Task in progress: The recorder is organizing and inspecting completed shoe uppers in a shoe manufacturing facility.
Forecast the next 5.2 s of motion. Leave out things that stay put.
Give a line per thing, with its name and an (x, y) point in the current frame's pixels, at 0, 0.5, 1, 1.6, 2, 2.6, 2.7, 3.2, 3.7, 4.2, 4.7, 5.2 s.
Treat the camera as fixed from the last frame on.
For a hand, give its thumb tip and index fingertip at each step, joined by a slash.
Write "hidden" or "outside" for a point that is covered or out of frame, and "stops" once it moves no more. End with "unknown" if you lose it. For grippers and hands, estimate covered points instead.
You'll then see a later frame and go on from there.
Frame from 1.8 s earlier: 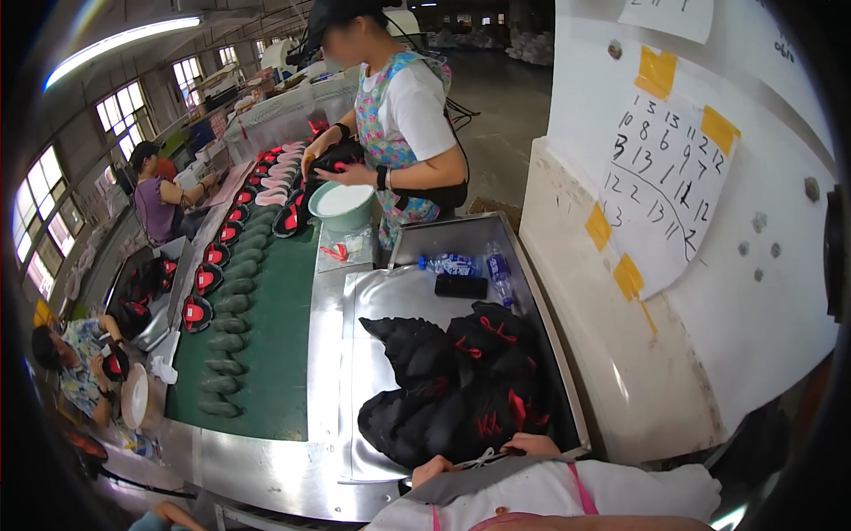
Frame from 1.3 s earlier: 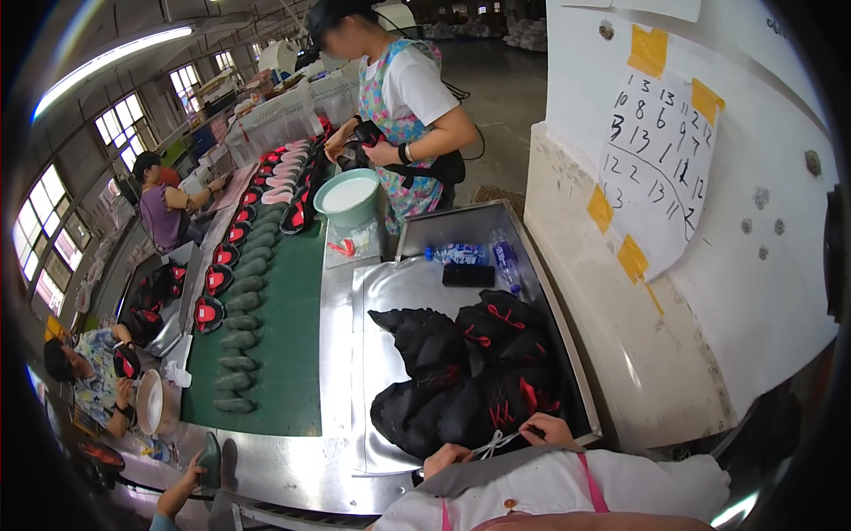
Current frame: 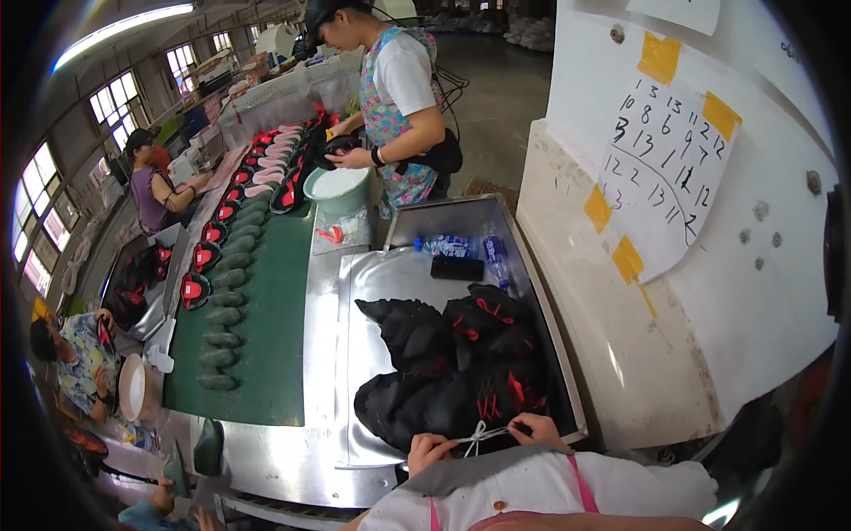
left hand: (449, 451)/(453, 441) (453, 457)/(457, 447) (456, 460)/(458, 449) (459, 453)/(463, 443) (468, 452)/(468, 445) (466, 449)/(465, 443) (467, 450)/(465, 443) (468, 450)/(468, 436) (470, 450)/(466, 431) (467, 448)/(468, 430) (470, 451)/(470, 433) (465, 445)/(465, 433)
right hand: (509, 430)/(512, 424) (508, 434)/(516, 428) (512, 434)/(515, 423) (510, 427)/(512, 421) (511, 429)/(514, 424) (511, 428)/(515, 418) (511, 429)/(514, 417) (510, 429)/(512, 422) (510, 428)/(512, 422) (507, 432)/(509, 425) (513, 435)/(509, 428) (491, 436)/(485, 433)

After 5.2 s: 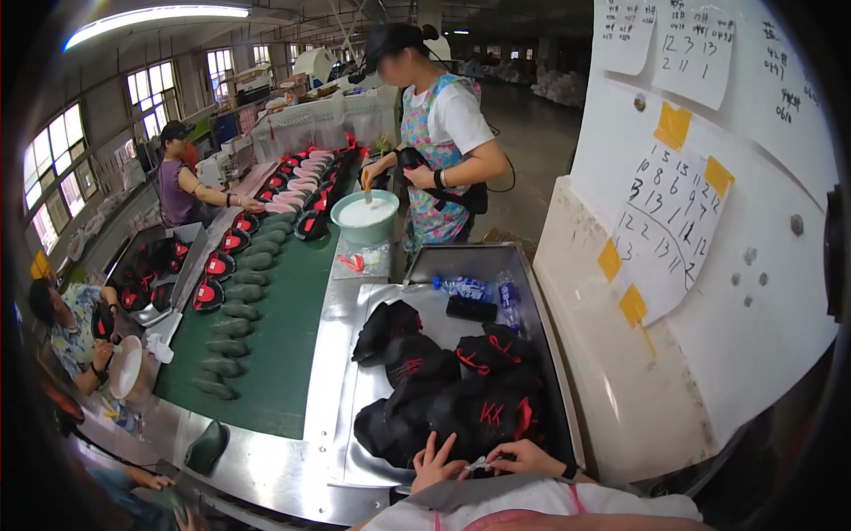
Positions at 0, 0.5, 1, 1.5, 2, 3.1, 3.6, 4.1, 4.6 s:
white knotted string: (479, 465) (461, 455) (454, 457) (448, 464) (440, 445) (440, 492) (422, 498) (417, 501) (424, 502)
small black thread snips: hidden hidden hidden (461, 457) (467, 438) (455, 480) (440, 493) (436, 499) (439, 501)
left hand: (465, 473)/(467, 461) (459, 470)/(454, 456) (454, 466)/(452, 466) (451, 465)/(444, 470) (420, 450)/(428, 463) (434, 497)/(447, 498) (430, 501)/(431, 492) (422, 506)/(423, 500) (430, 509)/(430, 498)
right hand: (494, 465)/(488, 462) (484, 452)/(482, 441) (454, 442)/(448, 437) (452, 468)/(450, 458) (455, 441)/(455, 441) (450, 486)/(442, 483) (437, 505)/(437, 492) (432, 510)/(428, 498) (438, 509)/(435, 498)

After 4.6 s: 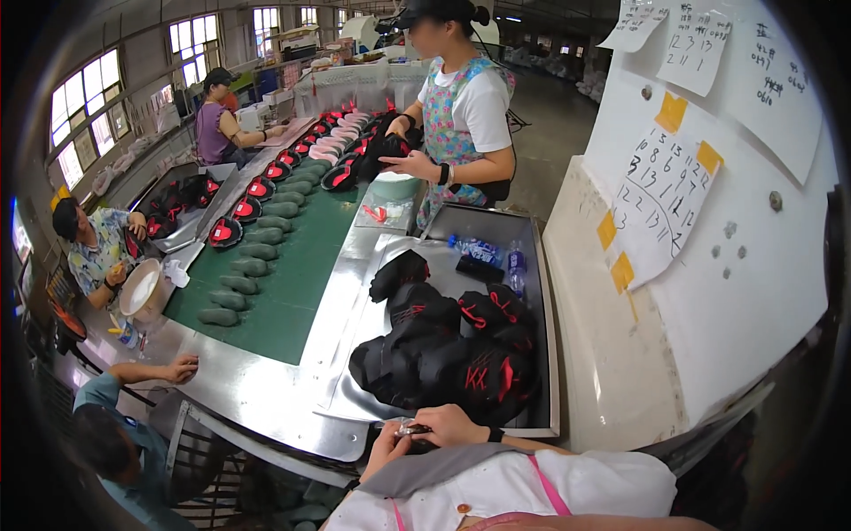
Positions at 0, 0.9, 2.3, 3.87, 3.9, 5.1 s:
white knotted string: (404, 429) (409, 424) (404, 428) (405, 399) (409, 401) (404, 411)
left hand: (408, 439)/(411, 429) (413, 432)/(411, 426) (405, 432)/(404, 424) (396, 405)/(396, 401) (395, 406)/(395, 402) (400, 418)/(396, 410)
right hand: (416, 437)/(415, 426) (421, 431)/(421, 421) (411, 431)/(412, 431) (416, 396)/(417, 394) (418, 398)/(418, 397) (421, 407)/(419, 401)

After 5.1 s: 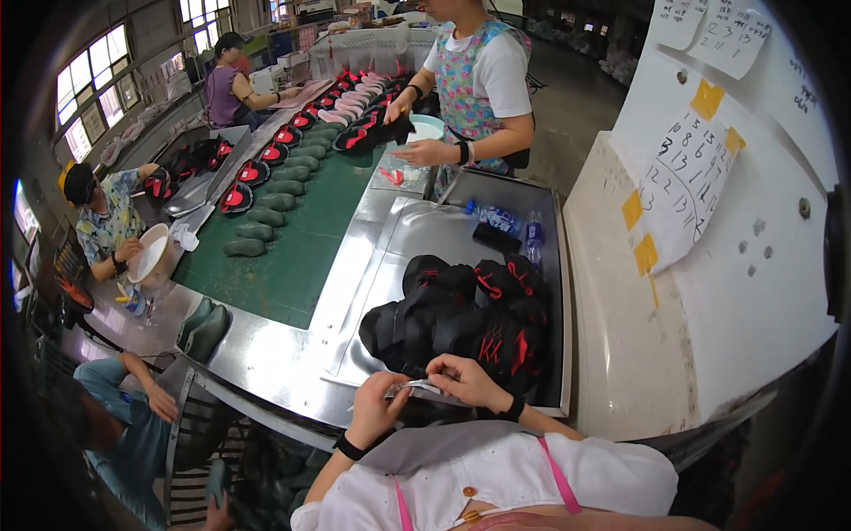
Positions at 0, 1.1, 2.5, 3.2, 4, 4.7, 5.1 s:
small black thread snips: hidden (455, 363) (429, 398) (435, 383) (429, 384) hidden hidden
left hand: (409, 391)/(406, 383) (414, 382)/(410, 404) (412, 392)/(415, 399) (417, 393)/(420, 396) (418, 399)/(423, 401) (414, 393)/(406, 389) (407, 391)/(407, 388)
right hand: (432, 381)/(430, 375) (441, 379)/(450, 393) (423, 403)/(423, 397) (424, 387)/(426, 383) (419, 393)/(421, 393) (416, 385)/(416, 384) (416, 387)/(414, 388)

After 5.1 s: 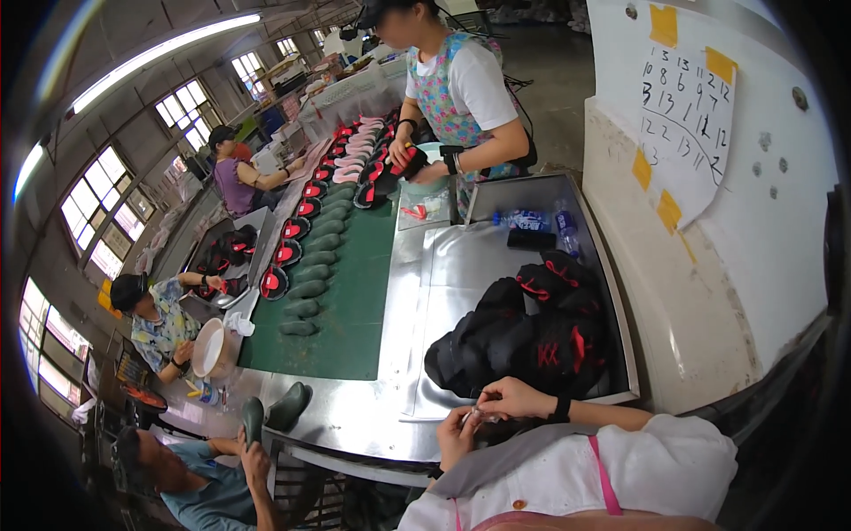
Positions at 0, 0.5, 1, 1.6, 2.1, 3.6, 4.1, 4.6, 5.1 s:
white knotted string: (469, 414) (474, 409) (478, 408) (475, 401) (463, 413) (455, 411) (479, 415) (492, 423) (467, 445)
left hand: (477, 414)/(476, 411) (472, 412)/(472, 410) (480, 413)/(478, 413) (471, 408)/(478, 403) (457, 423)/(457, 419) (446, 424)/(443, 418) (467, 435)/(463, 429) (479, 433)/(479, 432) (457, 449)/(465, 451)
right hand: (482, 409)/(482, 410) (483, 418)/(485, 411) (485, 413)/(484, 404) (478, 391)/(482, 390) (487, 389)/(489, 392) (484, 399)/(481, 396) (485, 398)/(490, 400) (496, 410)/(486, 397) (482, 436)/(480, 433)

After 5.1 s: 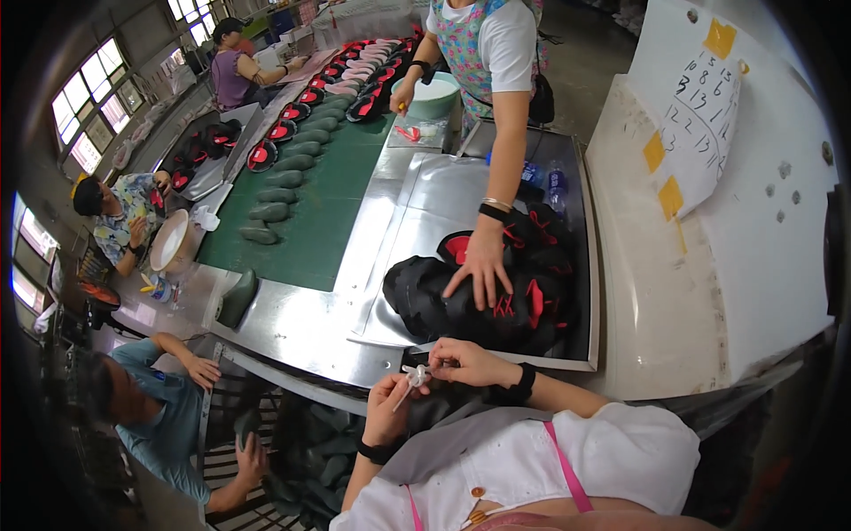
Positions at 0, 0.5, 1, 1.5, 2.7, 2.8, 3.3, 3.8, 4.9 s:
white knotted string: (418, 377) (398, 412) (370, 469) (414, 510) (416, 527) outside outside outside outside
small black thread snips: hidden hidden (396, 484) (430, 511) (422, 507) (417, 511) (404, 521) outside hidden
left hand: (406, 379)/(414, 383) (393, 423)/(404, 423) (377, 478)/(383, 473) (414, 515)/(422, 510) (407, 521)/(404, 522) (405, 526)/(401, 526) (385, 520)/(391, 520) (412, 527)/(419, 530) outside
right hand: (435, 371)/(433, 367) (410, 386)/(413, 378) (391, 493)/(393, 483) (415, 517)/(416, 512) (410, 511)/(414, 510) (407, 514)/(411, 514) outside/(391, 522) outside outside

